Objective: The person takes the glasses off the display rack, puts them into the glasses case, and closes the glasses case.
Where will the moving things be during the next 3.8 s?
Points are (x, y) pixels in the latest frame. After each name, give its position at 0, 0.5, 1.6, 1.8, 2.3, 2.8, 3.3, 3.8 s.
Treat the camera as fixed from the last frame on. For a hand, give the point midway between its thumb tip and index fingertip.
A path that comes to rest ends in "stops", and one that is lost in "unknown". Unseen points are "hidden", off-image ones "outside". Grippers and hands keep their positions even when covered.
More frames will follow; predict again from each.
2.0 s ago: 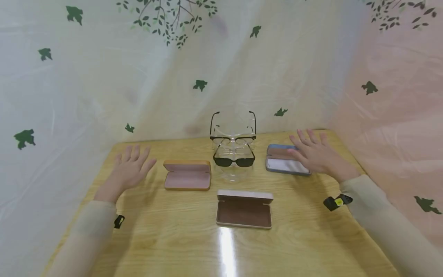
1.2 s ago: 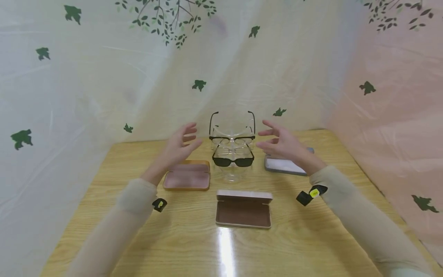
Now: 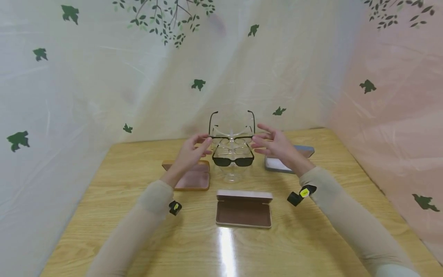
black half-rim glasses: (232, 137) (232, 137) (236, 135) (237, 141) (237, 148) (237, 152) (237, 155) (237, 155)
left hand: (212, 137) (213, 138) (214, 137) (214, 144) (212, 152) (212, 155) (211, 157) (211, 159)
right hand: (257, 130) (256, 130) (257, 128) (259, 134) (259, 143) (257, 148) (256, 154) (256, 153)

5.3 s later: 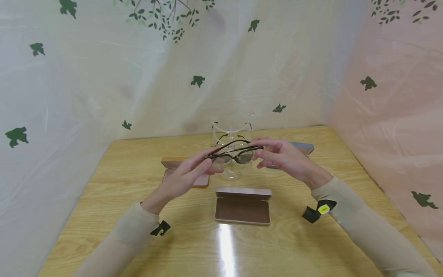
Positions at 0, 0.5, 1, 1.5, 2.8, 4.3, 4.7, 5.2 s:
black half-rim glasses: (234, 153) (233, 153) (236, 153) (245, 180) (246, 209) (245, 207) (242, 202) (242, 202)
left hand: (217, 155) (219, 158) (219, 159) (224, 186) (224, 213) (222, 207) (218, 203) (218, 192)
right hand: (253, 150) (253, 151) (255, 154) (265, 180) (267, 209) (269, 206) (270, 193) (271, 188)

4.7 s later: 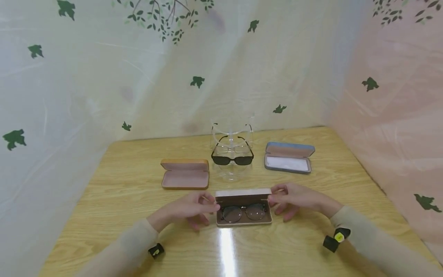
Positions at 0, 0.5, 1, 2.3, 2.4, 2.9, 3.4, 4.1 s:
left hand: (218, 205) (218, 194) (220, 193) (217, 191) (217, 192) (218, 194) (218, 196) (219, 201)
right hand: (270, 195) (272, 190) (267, 191) (261, 189) (261, 188) (260, 191) (260, 192) (260, 197)

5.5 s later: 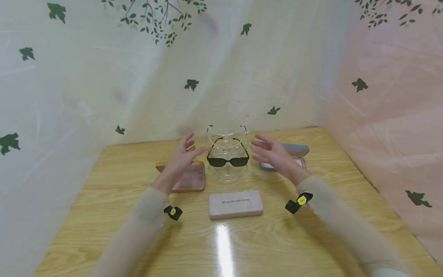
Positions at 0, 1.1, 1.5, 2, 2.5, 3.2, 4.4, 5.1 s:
thin metal-frame glasses: (227, 148) (227, 148) (227, 150) (227, 150) (227, 151) (229, 171) (232, 180) (233, 183)
left hand: (200, 140) (205, 144) (205, 144) (206, 144) (207, 146) (209, 161) (214, 171) (217, 175)
right hand: (255, 141) (250, 143) (249, 142) (248, 143) (250, 143) (254, 159) (257, 174) (257, 174)

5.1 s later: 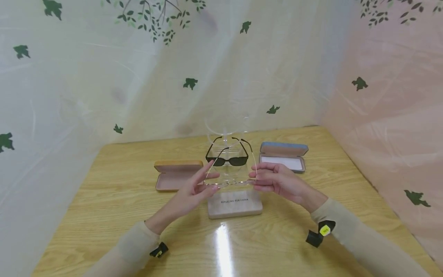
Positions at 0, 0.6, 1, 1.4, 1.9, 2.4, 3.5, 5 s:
thin metal-frame glasses: (232, 182) (232, 181) (232, 180) (231, 178) (228, 178) (229, 177) (231, 182) (184, 177)
left hand: (215, 174) (218, 181) (218, 181) (218, 180) (216, 176) (216, 177) (218, 181) (168, 177)
right hand: (255, 173) (257, 172) (255, 171) (253, 168) (252, 166) (251, 168) (245, 180) (205, 174)

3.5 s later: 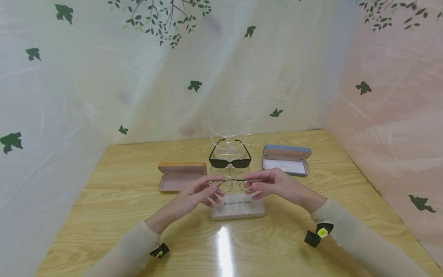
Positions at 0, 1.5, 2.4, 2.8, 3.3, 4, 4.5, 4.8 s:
thin metal-frame glasses: (235, 184) (187, 178) (184, 184) stops
left hand: (221, 183) (172, 178) (168, 178) (166, 177) (164, 174) (162, 170) stops
right hand: (248, 182) (209, 175) (204, 179) (205, 180) (206, 177) (207, 170) (202, 167) (201, 166)

